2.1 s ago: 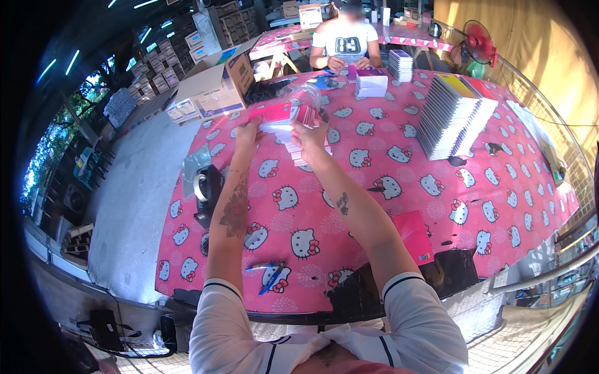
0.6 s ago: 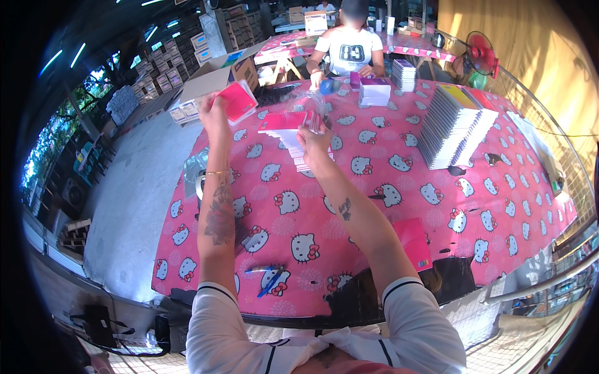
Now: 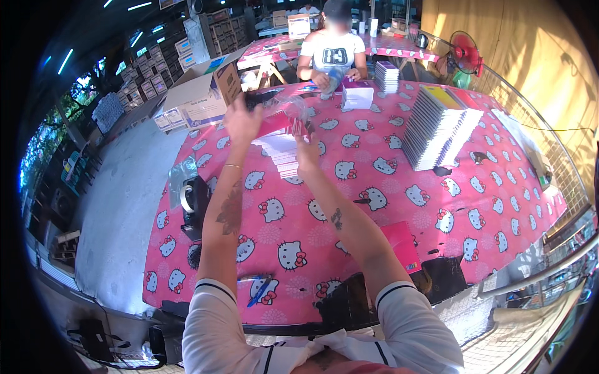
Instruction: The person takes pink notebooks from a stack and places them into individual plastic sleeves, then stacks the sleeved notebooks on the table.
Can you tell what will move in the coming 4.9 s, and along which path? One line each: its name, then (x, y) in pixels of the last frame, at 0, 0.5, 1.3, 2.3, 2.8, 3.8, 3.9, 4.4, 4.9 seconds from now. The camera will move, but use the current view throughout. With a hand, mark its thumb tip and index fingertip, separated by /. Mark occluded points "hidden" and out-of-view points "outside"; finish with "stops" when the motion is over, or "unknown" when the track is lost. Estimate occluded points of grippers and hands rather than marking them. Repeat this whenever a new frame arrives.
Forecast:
small stack of pink notebooks: (274, 124) (276, 133) (262, 212) (313, 266) (305, 233) stops
left hand: (260, 109)/(242, 93) (260, 124)/(260, 129) (247, 211)/(256, 201) (307, 285)/(281, 250) (293, 240)/(279, 221) (227, 252)/(222, 248) (228, 251)/(222, 247) (255, 265)/(251, 256) (301, 295)/(299, 281)
right hand: (296, 133)/(312, 133) (291, 139)/(296, 138) (291, 226)/(297, 212) (324, 276)/(337, 239) (317, 225)/(317, 222) (331, 283)/(331, 268) (330, 283)/(327, 270) (330, 284)/(332, 270) (327, 290)/(321, 278)

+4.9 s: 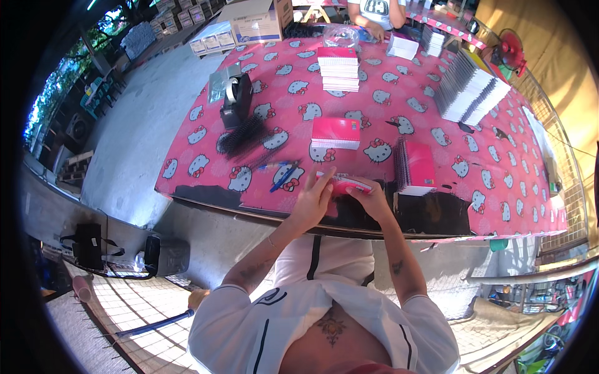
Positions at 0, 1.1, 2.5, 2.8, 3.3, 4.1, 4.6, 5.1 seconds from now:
pink notebook: (344, 185) (342, 185) (343, 195) (341, 196) (346, 195) (336, 200) (341, 188) (341, 191)
blue-handled pliers: (284, 175) (284, 175) (284, 175) (284, 175) (284, 175) (284, 175) (296, 183) (319, 198)
left hand: (326, 184)/(328, 168) (318, 183)/(320, 169) (344, 215)/(338, 188) (348, 220)/(341, 185) (358, 223)/(356, 187) (322, 193)/(325, 173) (298, 188)/(302, 180) (314, 196)/(317, 189)
right hand: (348, 190)/(345, 178) (349, 192)/(347, 183) (347, 201)/(345, 190) (345, 202)/(342, 191) (348, 205)/(342, 192) (341, 194)/(340, 183) (339, 183)/(340, 176) (337, 183)/(338, 177)

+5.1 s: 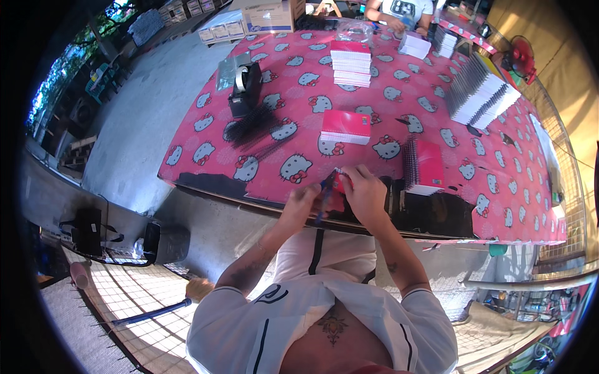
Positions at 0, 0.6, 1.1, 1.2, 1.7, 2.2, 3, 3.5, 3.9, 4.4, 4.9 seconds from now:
pink notebook: (348, 185) (426, 163) (426, 162) (423, 160) (427, 162) stops
pink notebook: hidden hidden hidden hidden (359, 181) (353, 180) (352, 181) (351, 184) (355, 184) (355, 189) (351, 194)
blue-handled pliers: (326, 192) (311, 187) (297, 182) stops
left hand: (320, 189)/(324, 182) (316, 164)/(316, 150) (336, 138)/(342, 128) (335, 138)/(342, 128) (326, 165)/(325, 151) (310, 161)/(311, 152) (319, 166)/(316, 164) (336, 175)/(335, 152) (347, 198)/(338, 163) (353, 196)/(344, 158) (356, 208)/(349, 171)
right hand: (344, 178)/(345, 171) (440, 158)/(444, 155) (430, 159)/(443, 151) (414, 168)/(435, 149) (361, 191)/(375, 168) (356, 185)/(357, 177) (356, 187)/(357, 179) (356, 187)/(357, 179) (358, 186)/(359, 178) (353, 191)/(354, 182) (350, 201)/(349, 187)

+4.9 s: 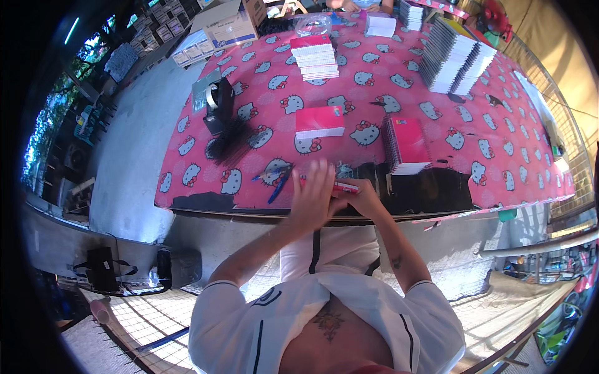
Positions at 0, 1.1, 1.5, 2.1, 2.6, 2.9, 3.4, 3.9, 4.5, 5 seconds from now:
pink notebook: (335, 187) (325, 186) (326, 176) (325, 176) (354, 145) (410, 138) stops
blue-handled pliers: (278, 182) (278, 182) (275, 174) (293, 178) (264, 178) stops
left hand: (344, 200)/(328, 164) (314, 188)/(324, 172) (281, 181)/(279, 171) (295, 183)/(297, 173) (331, 156)/(335, 137) (403, 145)/(402, 127) (343, 134)/(342, 120) (317, 165)/(323, 156) (292, 170)/(293, 162) (302, 171)/(301, 160)
right hand: (337, 194)/(334, 180) (329, 187)/(327, 167) (325, 170)/(324, 161) (324, 169)/(323, 162) (409, 152)/(409, 141) (429, 153)/(427, 143) (435, 153)/(442, 143) (347, 175)/(354, 154) (343, 177)/(340, 167) (343, 178)/(339, 167)

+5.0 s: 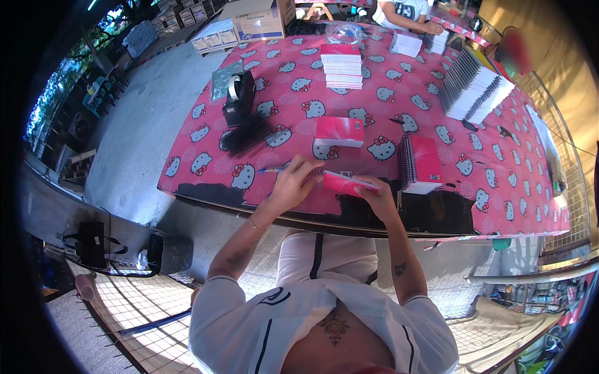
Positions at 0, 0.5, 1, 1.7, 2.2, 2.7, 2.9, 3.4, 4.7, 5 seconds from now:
left hand: (318, 176)/(320, 165) (328, 176)/(328, 156) (325, 179)/(328, 155) (334, 185)/(336, 176) (346, 211)/(338, 172) (333, 189)/(334, 176) (342, 199)/(338, 172) (343, 197)/(341, 177) (356, 208)/(347, 170) (353, 201)/(348, 170)

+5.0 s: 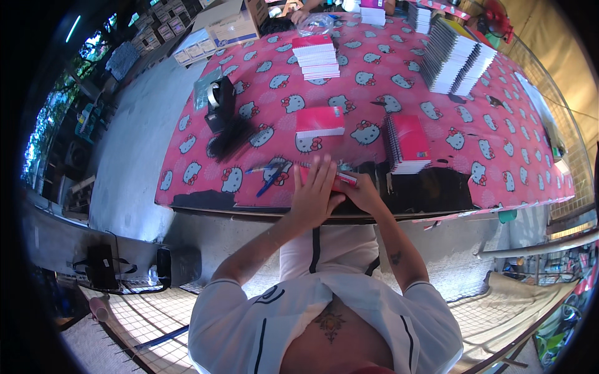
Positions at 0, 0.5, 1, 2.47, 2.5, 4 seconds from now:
left hand: (341, 190)/(332, 159) (340, 185)/(339, 159) (352, 207)/(340, 169) (333, 166)/(330, 162) (333, 167)/(330, 161) (333, 182)/(339, 162)
right hand: (337, 184)/(334, 172) (337, 182)/(335, 170) (339, 183)/(335, 170) (347, 177)/(344, 160) (345, 176)/(343, 161) (348, 179)/(348, 164)

